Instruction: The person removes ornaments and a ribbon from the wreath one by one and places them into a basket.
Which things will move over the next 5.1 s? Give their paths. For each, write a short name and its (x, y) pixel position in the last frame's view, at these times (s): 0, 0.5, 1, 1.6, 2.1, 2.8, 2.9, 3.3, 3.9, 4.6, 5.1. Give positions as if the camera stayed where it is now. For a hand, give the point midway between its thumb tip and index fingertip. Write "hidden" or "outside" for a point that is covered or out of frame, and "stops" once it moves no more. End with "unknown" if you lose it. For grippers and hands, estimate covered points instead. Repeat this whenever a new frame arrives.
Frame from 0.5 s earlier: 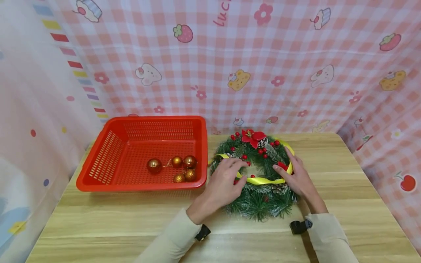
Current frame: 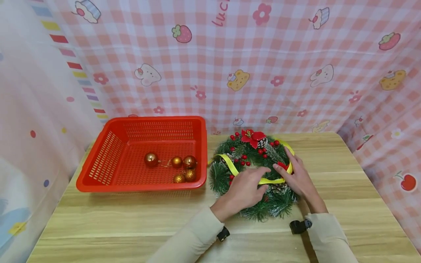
yellow ribbon: (261, 181) (259, 176) (249, 165) (235, 157) (220, 144) (183, 124) (173, 123) (143, 127) (110, 128) (119, 150) (132, 156)
left hand: (266, 176) (263, 172) (247, 163) (230, 156) (214, 144) (170, 121) (157, 117) (118, 113) (83, 112) (101, 123) (124, 133)

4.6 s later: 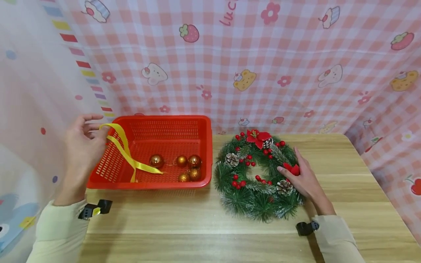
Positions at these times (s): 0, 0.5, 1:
yellow ribbon: (125, 148) (138, 154) hidden
left hand: (109, 121) (131, 132) unknown

